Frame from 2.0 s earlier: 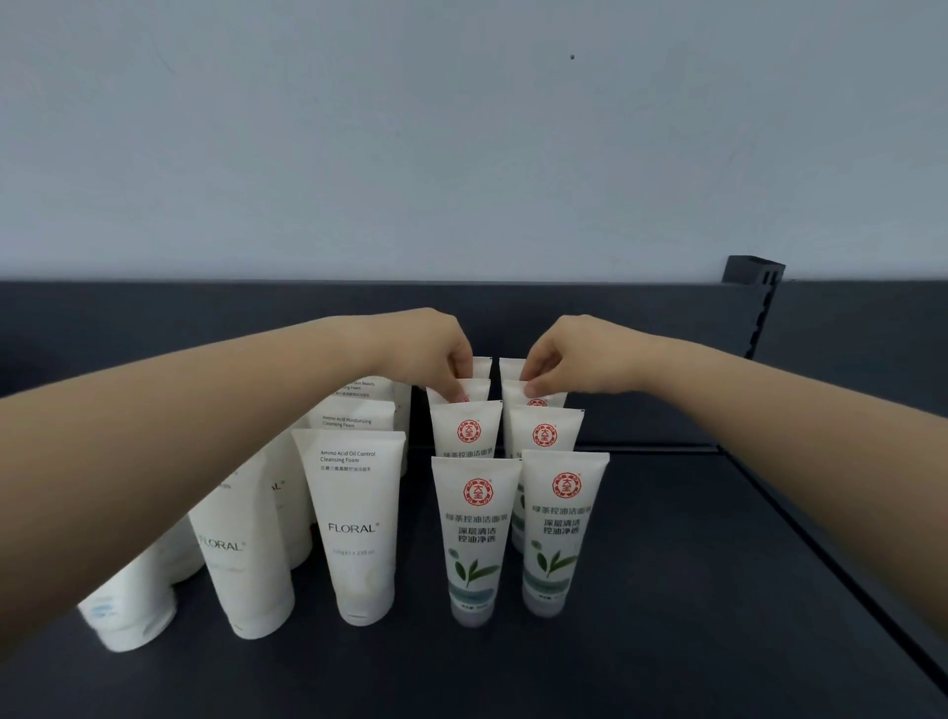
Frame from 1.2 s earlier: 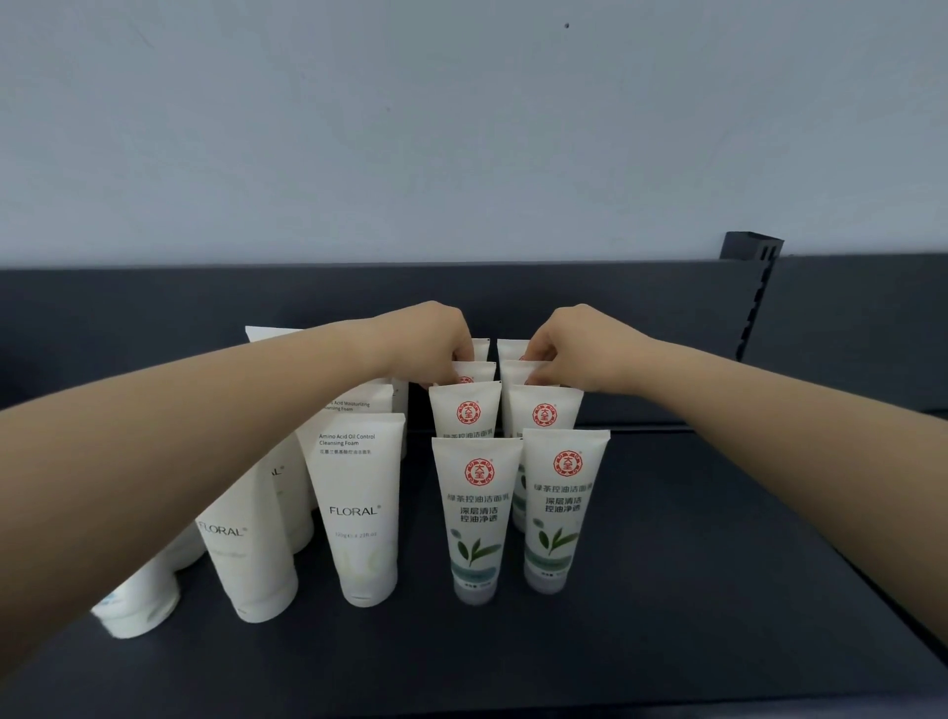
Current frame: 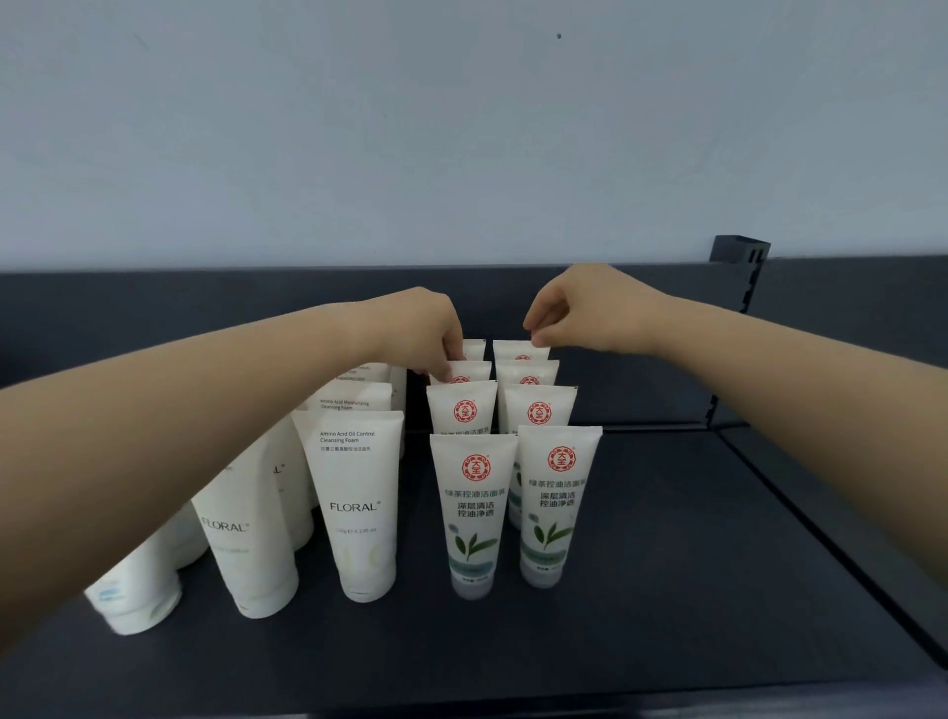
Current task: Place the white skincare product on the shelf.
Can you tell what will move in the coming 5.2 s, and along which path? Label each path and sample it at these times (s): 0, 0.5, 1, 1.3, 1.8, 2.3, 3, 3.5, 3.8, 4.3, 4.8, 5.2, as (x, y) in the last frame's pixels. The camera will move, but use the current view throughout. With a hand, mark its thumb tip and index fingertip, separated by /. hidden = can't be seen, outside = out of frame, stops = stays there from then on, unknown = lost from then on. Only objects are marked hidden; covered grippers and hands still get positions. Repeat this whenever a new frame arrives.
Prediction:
white green tea cleanser tube: (474, 510) (474, 510) (474, 510) (474, 510) (474, 510) (474, 510) (473, 509) (472, 504) (468, 498) (463, 488) stops
white green tea cleanser tube: (552, 501) (552, 501) (552, 501) (552, 501) (552, 501) (552, 501) (552, 501) (548, 497) (544, 491) (537, 487) stops
left hand: (450, 374)/(457, 365) (479, 406)/(466, 389) (462, 412)/(467, 405) (461, 413)/(469, 406) (459, 417)/(462, 408) (453, 368)/(469, 355) (489, 462)/(485, 448) (483, 463)/(476, 452) (480, 454)/(471, 444) (475, 445)/(450, 425) (475, 445)/(452, 427) (471, 447)/(456, 431)
right hand: (533, 339)/(523, 330) (525, 391)/(525, 386) (530, 413)/(532, 415) (527, 412)/(531, 416) (530, 412)/(530, 409) (541, 345)/(527, 338) (527, 443)/(523, 433) (543, 460)/(547, 463) (540, 454)/(534, 451) (534, 447)/(532, 445) stops

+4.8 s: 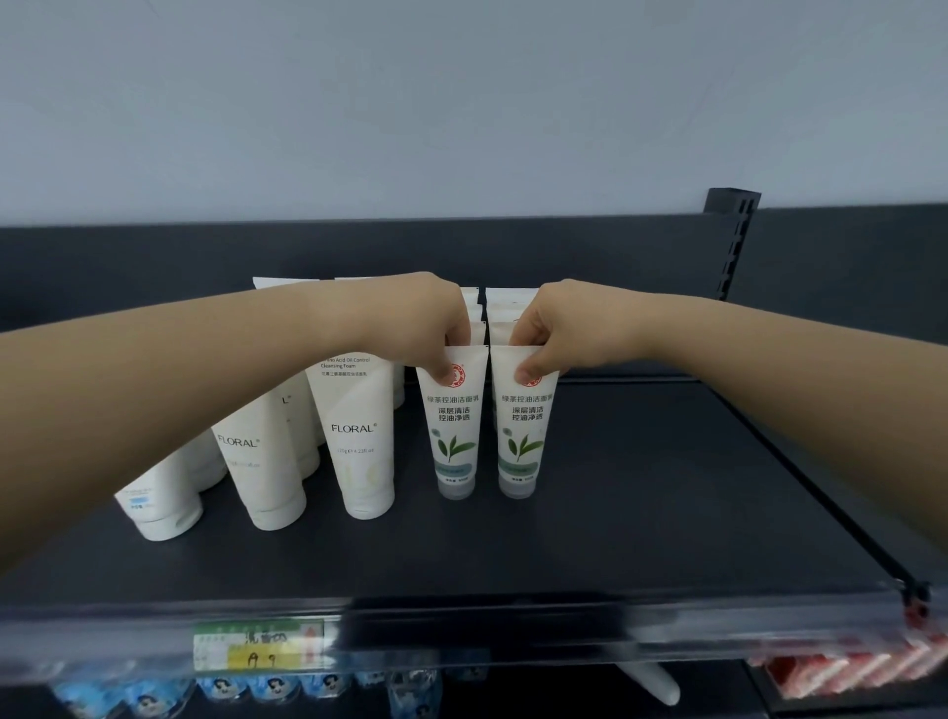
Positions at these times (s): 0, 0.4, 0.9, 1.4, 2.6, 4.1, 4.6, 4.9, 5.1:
white FLORAL cleanser tube: hidden hidden hidden (276, 313) (276, 313) (276, 313) (291, 313) stops
white FLORAL cleanser tube: hidden hidden hidden (356, 281) (357, 289) (304, 281) stops
white FLORAL cleanser tube: hidden hidden hidden (271, 283) (281, 288) (222, 276) stops
left hand: (463, 375)/(444, 362) (460, 378)/(447, 365) (473, 343)/(477, 339) (327, 254)/(345, 249) (308, 295)/(312, 290) (293, 264)/(298, 268) (284, 319)/(289, 317) stops
right hand: (516, 377)/(514, 376) (515, 378)/(513, 376) (508, 332)/(511, 338) (423, 247)/(420, 253) (367, 289)/(367, 287) (332, 268)/(345, 278) (352, 309)/(350, 303) (359, 310)/(360, 306) (361, 310)/(363, 305)

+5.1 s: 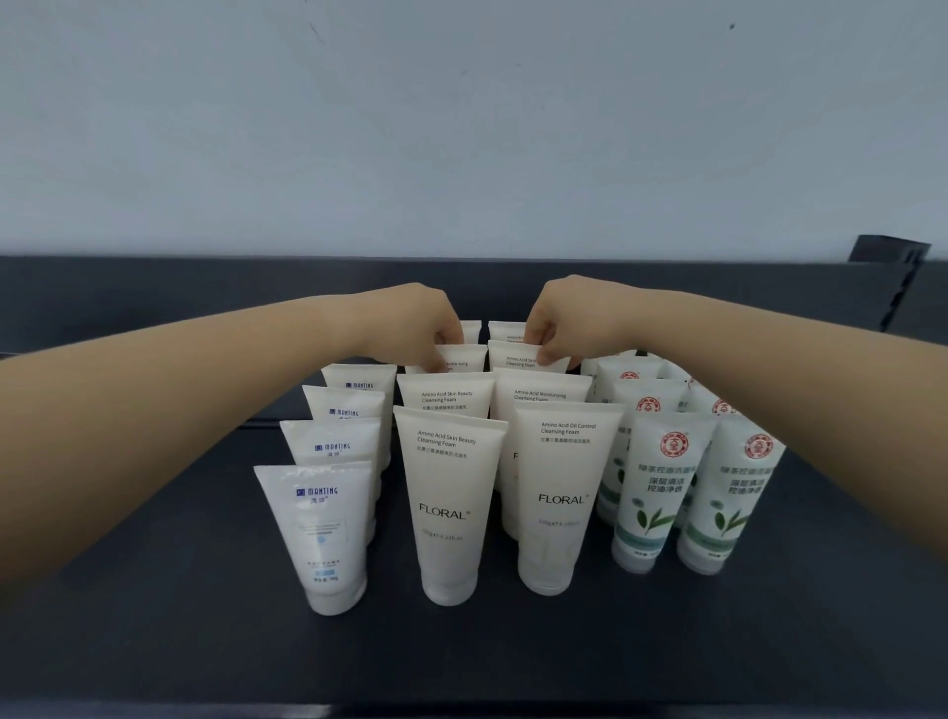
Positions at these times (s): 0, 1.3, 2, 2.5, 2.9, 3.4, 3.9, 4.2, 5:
left hand: (447, 361)/(447, 359) (443, 361)/(455, 347) (460, 404)/(455, 397) (448, 395)/(445, 394) (446, 393)/(440, 388) (444, 393)/(428, 387) (440, 387)/(453, 375) (477, 359)/(481, 357) (469, 468)/(448, 441)
right hand: (537, 360)/(530, 353) (536, 350)/(522, 341) (525, 388)/(532, 389) (534, 387)/(541, 386) (532, 387)/(539, 388) (537, 388)/(550, 385) (543, 374)/(531, 368) (552, 348)/(547, 354) (546, 441)/(547, 435)

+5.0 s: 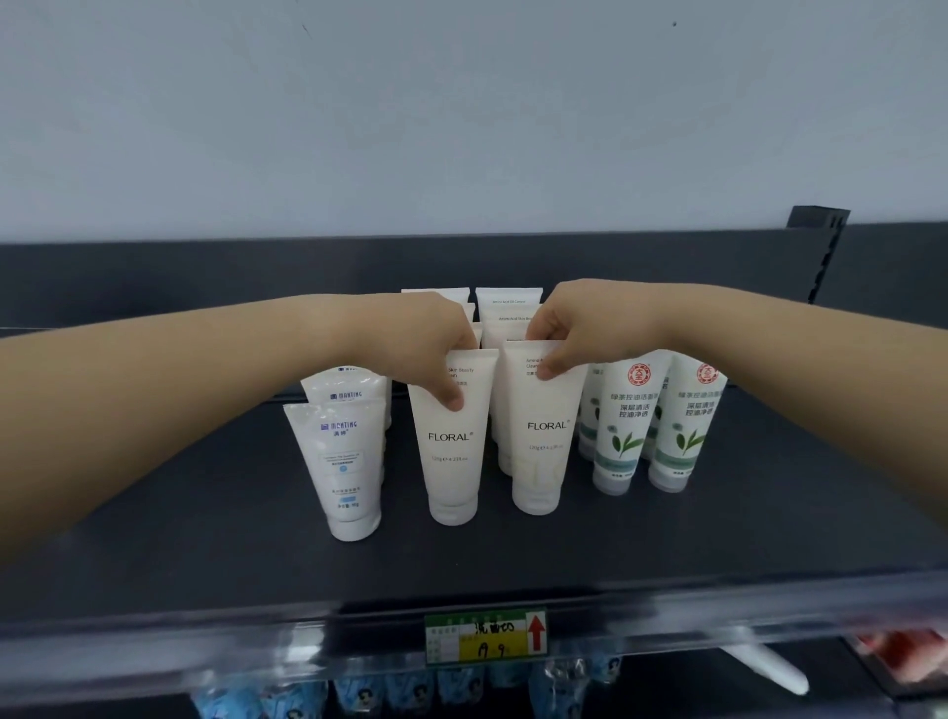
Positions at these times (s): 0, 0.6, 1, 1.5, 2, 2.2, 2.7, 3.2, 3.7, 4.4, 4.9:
left hand: (469, 399)/(449, 380) (467, 393)/(445, 376) (468, 393)/(447, 374) (465, 394)/(447, 377) (468, 376)/(461, 363) (444, 329)/(443, 324) (319, 293)/(325, 289) (320, 312)/(324, 309) (339, 339)/(339, 338) stops
right hand: (532, 374)/(532, 372) (528, 374)/(528, 376) (526, 375)/(525, 376) (527, 373)/(526, 374) (521, 357)/(515, 352) (498, 313)/(490, 309) (385, 288)/(383, 289) (363, 303)/(364, 301) (372, 337)/(375, 333) (362, 330)/(366, 327) (362, 326)/(370, 325)

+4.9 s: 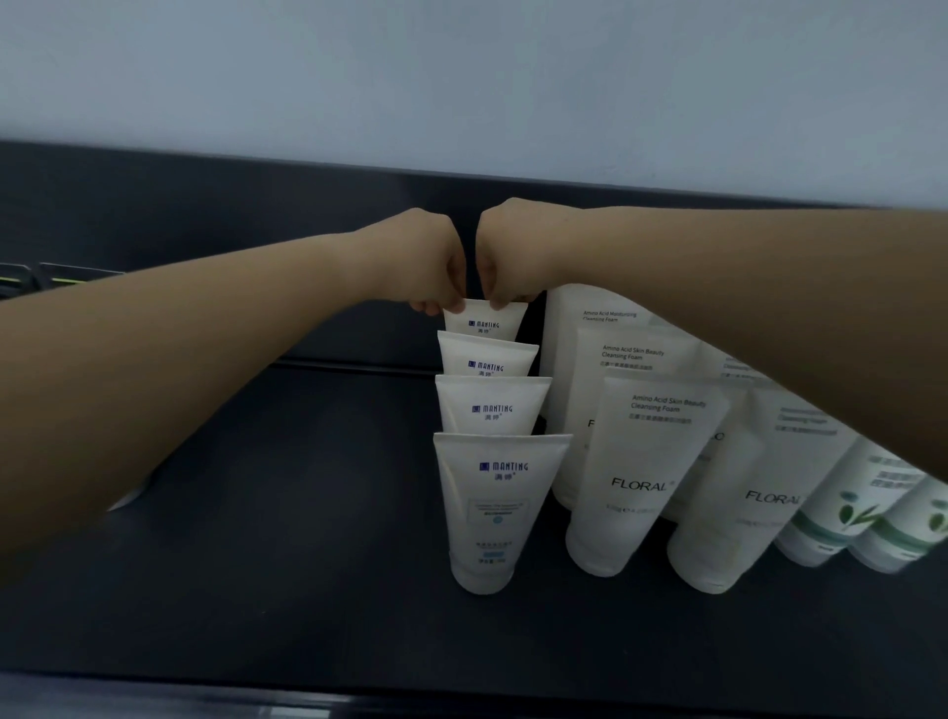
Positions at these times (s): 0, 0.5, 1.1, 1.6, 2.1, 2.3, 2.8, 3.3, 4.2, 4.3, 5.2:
white Manting tube with blue logo: (492, 408) (492, 408) (492, 408) (492, 408) (492, 408) (492, 408) (492, 408) (492, 408) (478, 400) stops
left hand: (461, 305)/(456, 307) (466, 293)/(463, 296) (458, 336)/(461, 339) (451, 326)/(451, 333) (451, 323)/(447, 325) (449, 323)/(449, 326) (440, 319)/(435, 327) (455, 316)/(439, 331) (448, 361)/(443, 373) (446, 357)/(441, 368) (442, 356)/(433, 371)
right hand: (490, 302)/(496, 300) (472, 316)/(485, 319) (496, 348)/(500, 342) (488, 333)/(496, 333) (487, 329)/(493, 325) (486, 330)/(495, 331) (498, 304)/(500, 309) (504, 335)/(510, 338) (497, 376)/(507, 380) (492, 372)/(502, 375) (487, 371)/(494, 369)

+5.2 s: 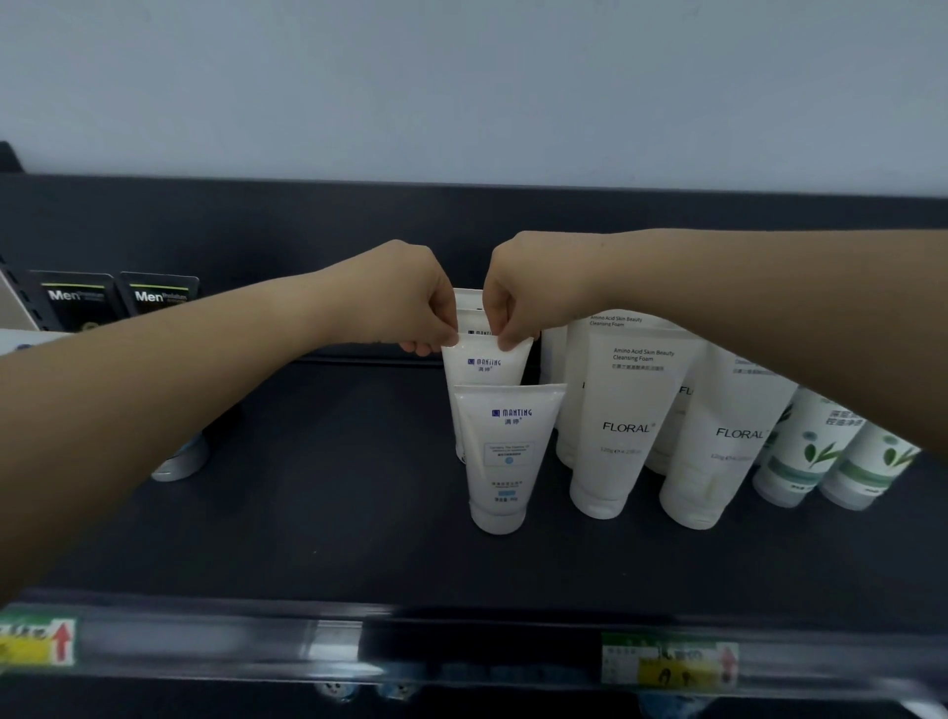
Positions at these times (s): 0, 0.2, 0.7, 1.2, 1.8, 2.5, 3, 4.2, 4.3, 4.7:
white Manting tube with blue logo: (505, 454) (505, 454) (505, 454) (504, 453) (490, 438) stops
left hand: (456, 332)/(450, 345) (458, 334)/(451, 345) (457, 296)/(457, 303) (482, 394)/(470, 402) (465, 373)/(462, 381) (465, 376)/(459, 382) (447, 326)/(455, 292) outside/(401, 648) outside/(312, 694) outside
right hand: (495, 344)/(500, 343) (495, 345)/(498, 342) (504, 305)/(509, 317) (516, 403)/(516, 393) (496, 381)/(507, 376) (496, 375)/(502, 371) (598, 280)/(560, 282) outside/(840, 629) outside/(768, 690) outside

